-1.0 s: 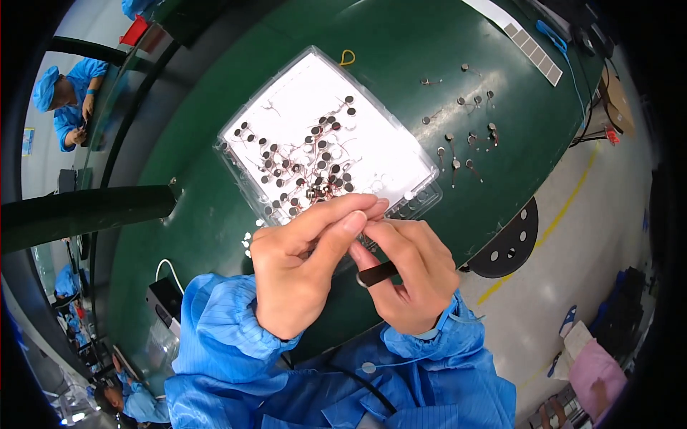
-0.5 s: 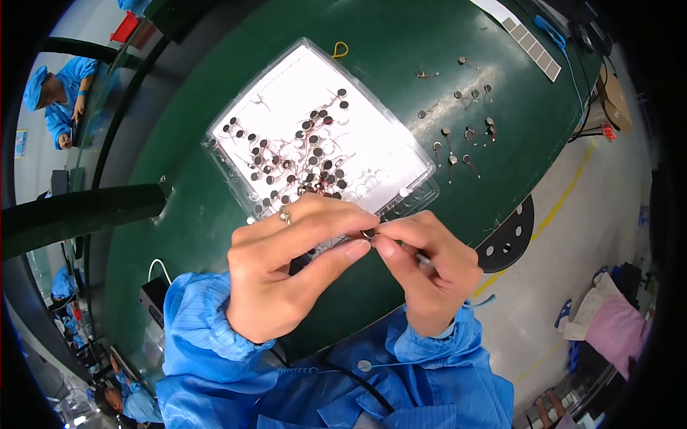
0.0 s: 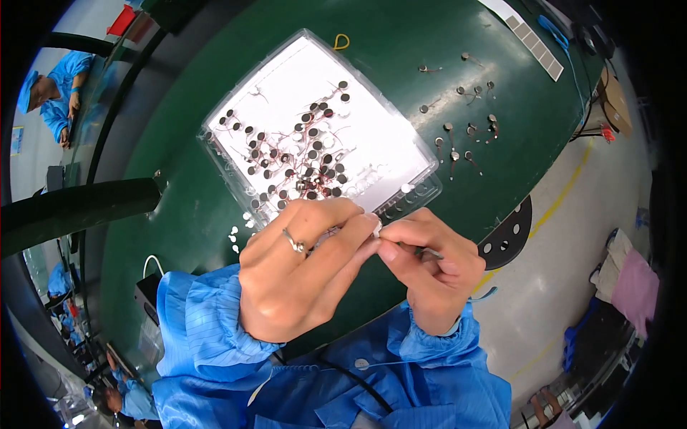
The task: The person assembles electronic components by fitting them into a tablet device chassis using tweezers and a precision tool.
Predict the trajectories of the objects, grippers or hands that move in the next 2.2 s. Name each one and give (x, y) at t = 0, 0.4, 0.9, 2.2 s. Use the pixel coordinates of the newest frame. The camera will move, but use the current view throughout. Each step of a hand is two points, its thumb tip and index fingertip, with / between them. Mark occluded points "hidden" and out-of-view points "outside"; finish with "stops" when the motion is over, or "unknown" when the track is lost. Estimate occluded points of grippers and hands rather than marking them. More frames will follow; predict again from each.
dark metal tweezers: (427, 254) (410, 265) (482, 200) (440, 259)
small coin motor with wires: (377, 231) (376, 228) (465, 172) (487, 179)
left hand: (353, 243)/(363, 220) (341, 251)/(365, 223) (328, 184)/(341, 175) (342, 231)/(369, 209)
right hand: (383, 253)/(385, 238) (383, 262)/(385, 243) (470, 186)/(470, 184) (426, 237)/(434, 221)

